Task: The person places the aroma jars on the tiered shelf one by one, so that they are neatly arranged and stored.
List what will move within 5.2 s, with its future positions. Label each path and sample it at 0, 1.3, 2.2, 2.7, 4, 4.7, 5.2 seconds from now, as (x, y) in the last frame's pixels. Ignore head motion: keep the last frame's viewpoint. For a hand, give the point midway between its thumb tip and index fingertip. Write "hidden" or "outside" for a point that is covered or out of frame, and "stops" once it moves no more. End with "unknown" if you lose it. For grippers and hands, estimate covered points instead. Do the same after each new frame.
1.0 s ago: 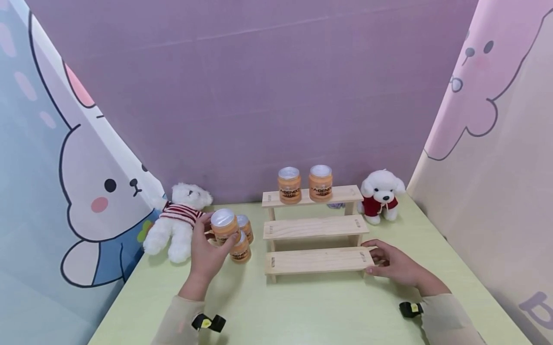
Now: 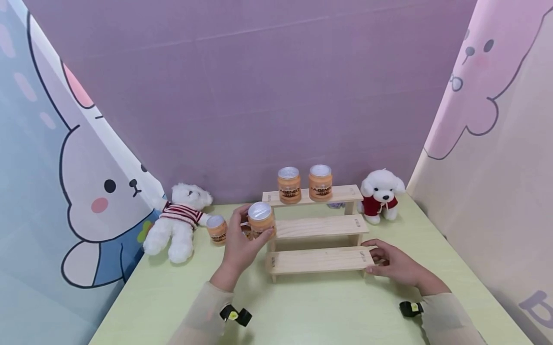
orange aroma jar: (262, 219) (293, 216) (307, 217) (320, 215) (326, 214) stops
left hand: (261, 218) (293, 214) (305, 217) (317, 216) (322, 215) (315, 220) (302, 223)

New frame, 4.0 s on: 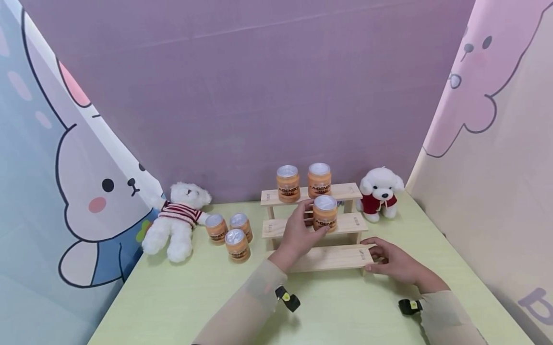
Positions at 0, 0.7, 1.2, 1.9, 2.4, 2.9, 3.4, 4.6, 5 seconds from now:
left hand: (321, 214) (314, 218) (301, 222) (268, 227) (234, 230) (232, 235) (235, 240) stops

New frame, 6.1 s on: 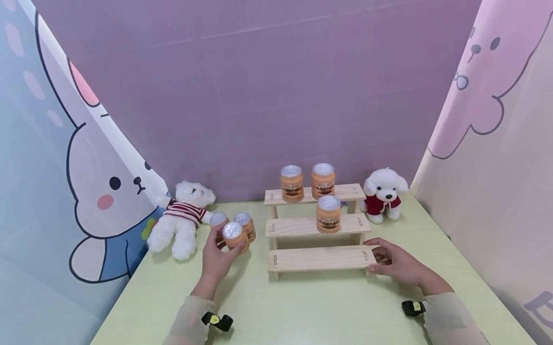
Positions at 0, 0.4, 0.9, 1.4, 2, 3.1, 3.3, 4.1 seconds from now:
orange aroma jar: (235, 237) (235, 232) (241, 228) (252, 223) (267, 221) (288, 217) (290, 217) (295, 216)
left hand: (233, 234) (234, 230) (239, 225) (251, 219) (266, 218) (287, 216) (289, 218) (293, 218)

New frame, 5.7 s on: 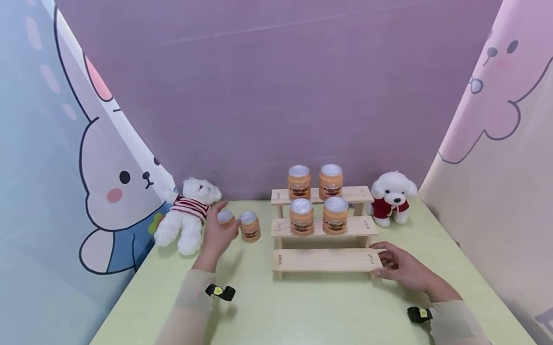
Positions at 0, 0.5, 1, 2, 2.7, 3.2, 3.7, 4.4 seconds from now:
orange aroma jar: (226, 222) (226, 224) (225, 224) (218, 223) (222, 218) (232, 219) (246, 222) (266, 231)
left hand: (231, 212) (222, 220) (225, 224) (220, 224) (224, 220) (233, 221) (246, 223) (267, 231)

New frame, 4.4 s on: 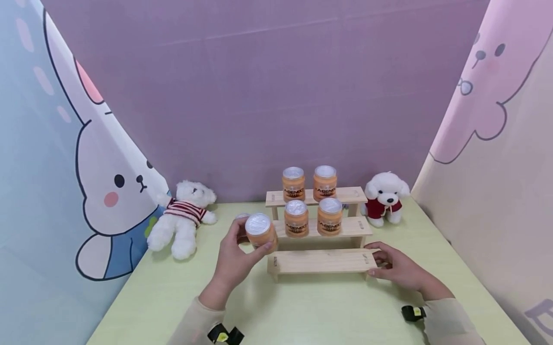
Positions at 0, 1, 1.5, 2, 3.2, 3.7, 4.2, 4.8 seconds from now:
orange aroma jar: (261, 233) (299, 245) (316, 247) (328, 250) (332, 251) stops
left hand: (262, 233) (301, 245) (318, 247) (329, 249) (329, 254) (330, 253) (330, 253) (319, 258)

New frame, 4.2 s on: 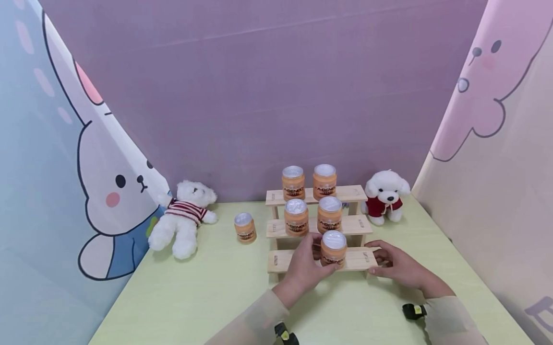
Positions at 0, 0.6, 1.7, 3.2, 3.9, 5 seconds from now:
left hand: (330, 252) (319, 257) (240, 209) (243, 223) stops

